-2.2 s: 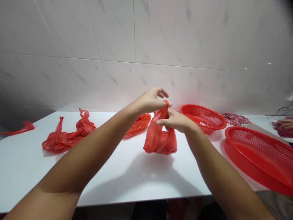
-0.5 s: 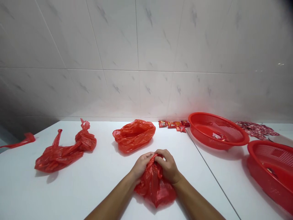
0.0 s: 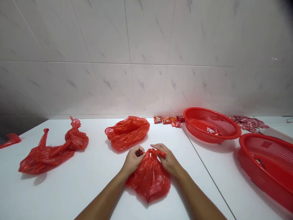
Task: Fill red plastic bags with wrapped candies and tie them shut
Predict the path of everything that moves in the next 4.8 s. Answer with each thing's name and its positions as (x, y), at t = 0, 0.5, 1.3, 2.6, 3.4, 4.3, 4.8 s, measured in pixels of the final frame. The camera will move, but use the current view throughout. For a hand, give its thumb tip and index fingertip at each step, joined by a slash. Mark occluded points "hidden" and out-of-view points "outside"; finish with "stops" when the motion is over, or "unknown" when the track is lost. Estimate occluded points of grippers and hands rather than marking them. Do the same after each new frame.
red plastic bag with candies: (149, 178) (152, 174) (153, 160) hidden (74, 163) stops
bunch of empty red plastic bags: (128, 133) (128, 133) (128, 133) (126, 122) (150, 143) (148, 136) (140, 125)
red plastic bag: hidden hidden hidden hidden hidden (101, 98) (160, 154)
left hand: (151, 155)/(144, 156) (146, 151)/(141, 154) (148, 164)/(153, 157) (120, 105)/(121, 106) (149, 127)/(150, 126) (86, 101)/(84, 91) (139, 143)/(143, 141)
right hand: (157, 152)/(150, 146) (162, 144)/(160, 152) (169, 142)/(162, 148) (167, 142)/(168, 147) (162, 145)/(164, 136) (166, 143)/(165, 143) (172, 138)/(166, 137)

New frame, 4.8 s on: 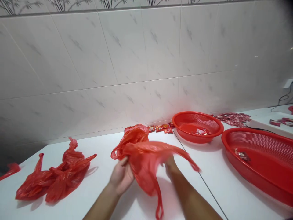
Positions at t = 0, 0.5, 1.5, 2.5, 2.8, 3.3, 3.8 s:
bunch of empty red plastic bags: (134, 137) (122, 133) stops
red plastic bag: (149, 162) (146, 154) (134, 160) (145, 151) (143, 161) (143, 163) (138, 167)
right hand: (160, 145)/(157, 145) (167, 141)/(159, 145) (154, 171)/(148, 155) (150, 158)/(151, 149) (157, 158)/(154, 158) (158, 156)/(154, 152) (135, 183)/(130, 182)

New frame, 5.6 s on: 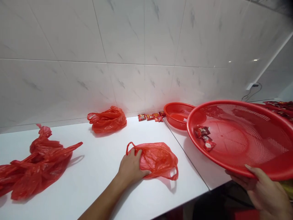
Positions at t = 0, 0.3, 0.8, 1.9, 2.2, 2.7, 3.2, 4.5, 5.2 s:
red plastic bag: (156, 160) (155, 163) (154, 164) (151, 158) (150, 157) (143, 151) (126, 156) (140, 144) (135, 146)
large red plastic colander: (240, 138) (196, 119) (156, 131) (211, 131) stops
left hand: (148, 171)/(142, 154) (147, 173)/(142, 155) (146, 172)/(142, 152) (144, 168)/(140, 157) (145, 167)/(139, 157) (108, 135)/(111, 137) (100, 126)/(106, 128) (132, 128)/(133, 132) (138, 124)/(141, 120)
right hand: (242, 166)/(242, 165) (202, 149)/(203, 149) (175, 151)/(176, 146) (207, 147)/(206, 144) (170, 156)/(173, 143) (170, 130)/(177, 137) (142, 114)/(139, 110) (136, 116)/(133, 127) (143, 123)/(141, 125)

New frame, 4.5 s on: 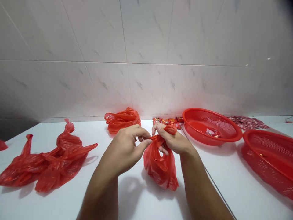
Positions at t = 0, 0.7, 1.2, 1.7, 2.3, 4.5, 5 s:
red plastic bag: (160, 164) (154, 165) (156, 150) (150, 145) (150, 164) hidden hidden
left hand: (151, 140)/(151, 145) (158, 136)/(161, 130) (144, 134)/(134, 142) (130, 129)/(122, 136) (169, 152)/(163, 131) unknown
right hand: (156, 125)/(151, 137) (163, 135)/(162, 137) (156, 132)/(161, 141) (165, 132)/(169, 140) (161, 128)/(161, 139) (161, 137)/(161, 141) (159, 147)/(159, 148)

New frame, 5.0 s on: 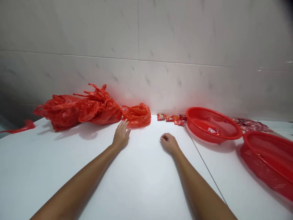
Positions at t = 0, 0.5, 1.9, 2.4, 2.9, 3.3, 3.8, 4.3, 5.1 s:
bunch of empty red plastic bags: (136, 116) (138, 114) (151, 125) (146, 129) (141, 125) (129, 118) stops
red plastic bag: hidden hidden (145, 130) (161, 145) (169, 127) (169, 135) (166, 145) (165, 140) (154, 129)
left hand: (128, 128)/(128, 121) (141, 120)/(139, 119) (144, 130)/(142, 131) (159, 151)/(162, 152) (148, 141)/(144, 133) (142, 135)/(140, 129) (147, 137)/(144, 131) (152, 144)/(154, 139) (145, 131)/(142, 128)
right hand: (162, 138)/(162, 139) (165, 135)/(165, 137) (164, 135)/(163, 129) (164, 140)/(162, 137) (178, 132)/(179, 137) (177, 136)/(174, 135) (172, 141)/(170, 136) unknown

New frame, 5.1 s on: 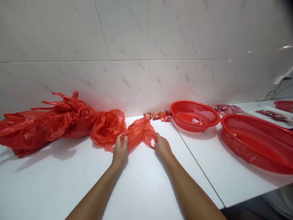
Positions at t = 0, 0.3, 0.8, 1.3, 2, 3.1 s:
red plastic bag: (140, 133) (142, 132) (150, 137) (150, 140) (152, 137) (151, 139)
left hand: (129, 138)/(126, 135) (129, 141)/(130, 142) (133, 143)/(134, 145) (128, 139)/(127, 142) (134, 139)/(133, 146) (135, 139)/(132, 149)
right hand: (157, 143)/(154, 134) (162, 137)/(161, 124) (142, 148)/(138, 149) (149, 146)/(154, 150) (152, 140)/(156, 147) unknown

